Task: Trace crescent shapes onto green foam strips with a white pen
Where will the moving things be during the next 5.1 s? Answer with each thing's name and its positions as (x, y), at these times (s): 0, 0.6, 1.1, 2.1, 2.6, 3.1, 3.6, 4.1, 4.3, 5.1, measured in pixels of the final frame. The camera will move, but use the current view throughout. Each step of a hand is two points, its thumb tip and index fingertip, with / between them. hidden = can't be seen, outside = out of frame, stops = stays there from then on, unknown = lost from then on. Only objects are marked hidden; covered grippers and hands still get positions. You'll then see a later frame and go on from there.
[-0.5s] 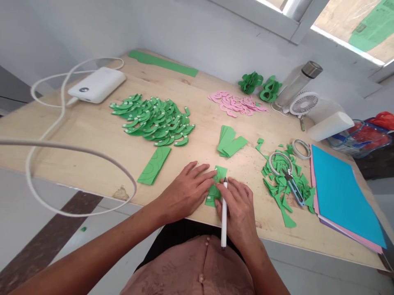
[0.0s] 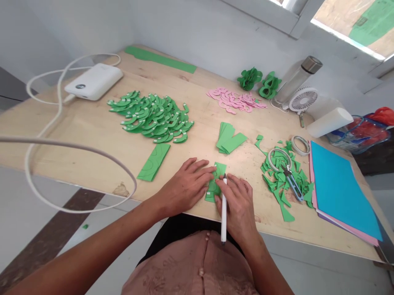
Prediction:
left hand: (207, 186)/(214, 181) (205, 176)/(213, 179) (206, 175)/(213, 178) (207, 182)/(214, 178) (207, 182)/(214, 178) (206, 182)/(213, 178) (207, 182)/(213, 178) (208, 186)/(214, 177) stops

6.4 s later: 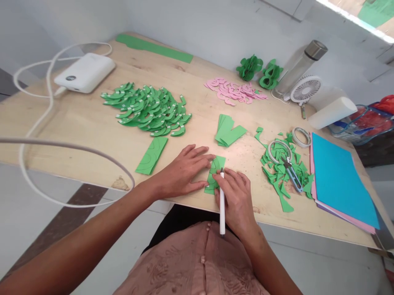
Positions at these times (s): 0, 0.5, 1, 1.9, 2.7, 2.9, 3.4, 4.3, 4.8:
white pen: (222, 202) (222, 202) (222, 202) (250, 172) (239, 160) (238, 160) (237, 161) (239, 166) (241, 171)
right hand: (220, 188)/(211, 176) (220, 188)/(210, 175) (220, 187)/(211, 176) (231, 163)/(224, 160) (222, 156)/(221, 158) (222, 156)/(220, 159) (221, 157)/(220, 159) (223, 160)/(220, 162) (225, 164)/(222, 166)

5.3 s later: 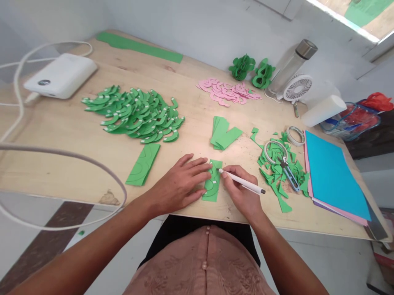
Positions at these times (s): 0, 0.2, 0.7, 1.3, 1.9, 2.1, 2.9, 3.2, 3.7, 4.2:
white pen: (241, 181) (241, 181) (242, 184) (243, 188) (247, 188) (245, 190) (242, 189) (242, 189) (244, 186) (246, 191)
right hand: (224, 174)/(221, 175) (224, 174)/(221, 175) (225, 176)/(222, 177) (226, 180)/(223, 181) (228, 181)/(226, 182) (225, 182)/(223, 183) (223, 183)/(220, 185) (224, 182)/(221, 183) (226, 179)/(223, 181) (227, 182)/(224, 183)

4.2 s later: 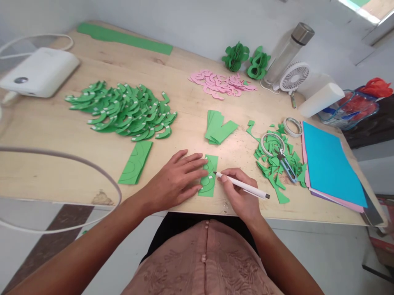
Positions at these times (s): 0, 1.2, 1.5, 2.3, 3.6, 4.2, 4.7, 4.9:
white pen: (242, 184) (240, 188) (241, 191) (243, 197) (229, 211) (232, 211) (238, 210) (239, 209)
right hand: (223, 177)/(220, 178) (222, 181)/(218, 182) (223, 183)/(219, 184) (225, 188)/(221, 189) (210, 200)/(206, 200) (213, 199)/(209, 200) (219, 197)/(214, 198) (220, 197)/(215, 197)

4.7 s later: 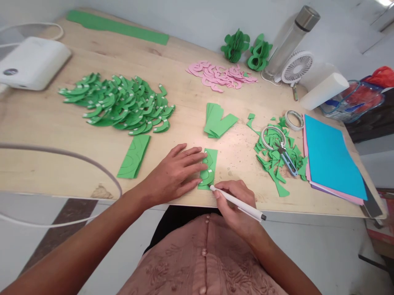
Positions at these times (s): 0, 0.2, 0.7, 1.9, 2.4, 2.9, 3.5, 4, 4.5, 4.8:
white pen: (237, 202) (238, 202) (234, 205) (230, 208) (228, 208) (227, 208) (237, 207) (229, 212) stops
right hand: (218, 191)/(214, 191) (219, 190)/(215, 190) (218, 190)/(209, 182) (211, 195)/(207, 195) (210, 195)/(205, 195) (208, 195)/(204, 195) (218, 191)/(212, 187) (215, 191)/(209, 182) stops

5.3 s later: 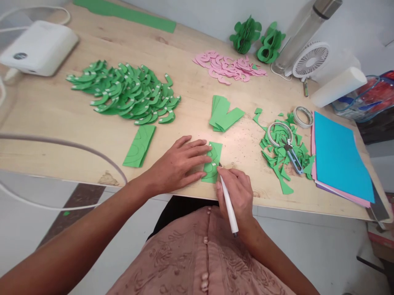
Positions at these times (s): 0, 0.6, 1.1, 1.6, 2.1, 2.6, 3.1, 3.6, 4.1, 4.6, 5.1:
white pen: (228, 201) (220, 200) (220, 200) (243, 201) (241, 193) (238, 191) (238, 192) (239, 192) (244, 191) stops
right hand: (220, 182)/(215, 169) (221, 182)/(213, 169) (221, 182)/(213, 169) (227, 181)/(221, 170) (218, 182)/(215, 184) (217, 180)/(213, 183) (217, 181)/(213, 184) (219, 181)/(214, 184) (223, 180)/(218, 183) (224, 178)/(219, 182) (225, 178)/(221, 181)

